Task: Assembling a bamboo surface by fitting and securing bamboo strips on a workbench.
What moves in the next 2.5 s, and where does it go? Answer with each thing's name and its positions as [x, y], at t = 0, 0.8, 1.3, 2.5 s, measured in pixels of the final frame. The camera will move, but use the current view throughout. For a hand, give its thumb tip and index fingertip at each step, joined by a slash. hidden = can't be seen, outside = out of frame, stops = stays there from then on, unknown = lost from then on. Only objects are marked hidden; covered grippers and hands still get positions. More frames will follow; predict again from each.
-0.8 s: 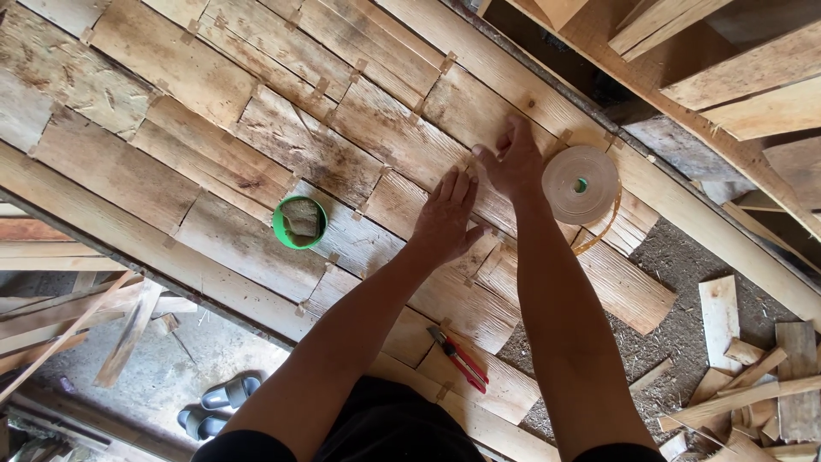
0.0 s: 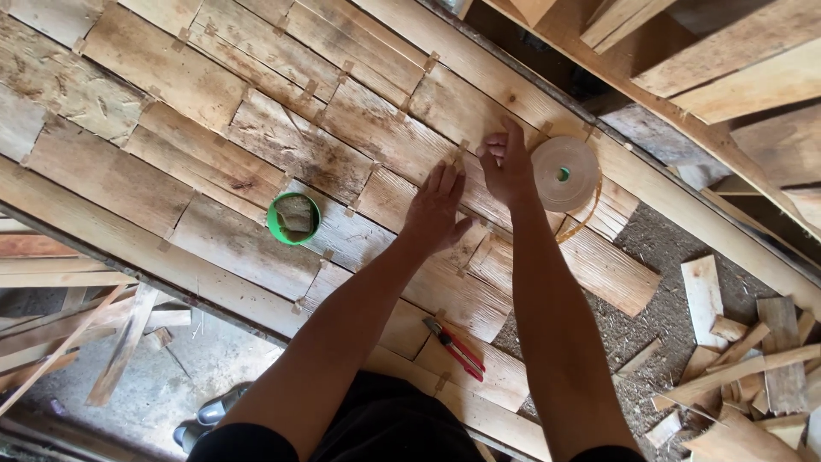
red utility knife: [455, 349] [448, 351] [441, 355] [355, 351]
left hand: [474, 221]/[459, 169] [342, 298]/[342, 288] [307, 319]/[308, 313] [327, 329]/[340, 312]
right hand: [478, 149]/[502, 118] [456, 366]/[470, 345] [439, 369]/[452, 353] [365, 360]/[372, 354]

